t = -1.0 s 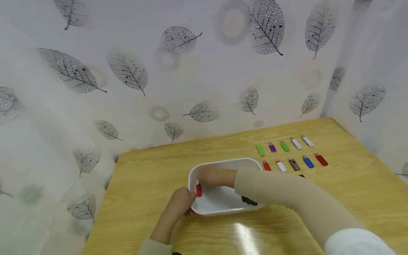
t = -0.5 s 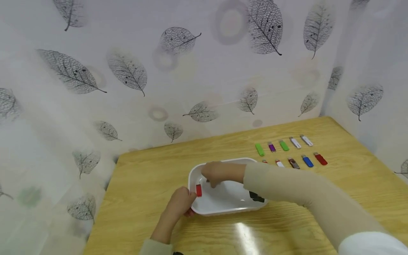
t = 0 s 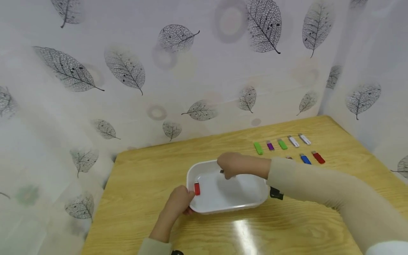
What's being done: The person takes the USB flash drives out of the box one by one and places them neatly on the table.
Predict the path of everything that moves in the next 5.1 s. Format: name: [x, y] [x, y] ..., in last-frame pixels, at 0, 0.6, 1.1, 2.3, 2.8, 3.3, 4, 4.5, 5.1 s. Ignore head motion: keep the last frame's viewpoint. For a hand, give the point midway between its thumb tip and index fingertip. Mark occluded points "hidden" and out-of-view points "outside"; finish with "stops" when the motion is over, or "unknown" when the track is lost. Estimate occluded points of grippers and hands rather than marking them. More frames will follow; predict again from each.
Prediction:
white USB flash drive: [222, 172] [253, 168] [276, 166] hidden hidden [318, 177] stops
right hand: [227, 175] [257, 172] [282, 169] unknown

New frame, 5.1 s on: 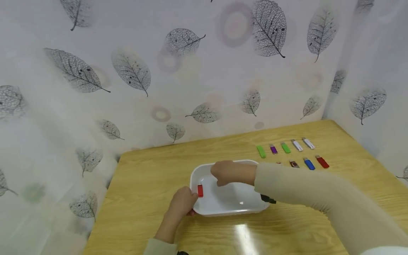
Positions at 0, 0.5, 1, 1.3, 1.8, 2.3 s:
red USB flash drive: [200, 190] [201, 193] [213, 190] [220, 192] [233, 186] hidden
right hand: [220, 181] [198, 193] [208, 187] [212, 188] [225, 185] unknown

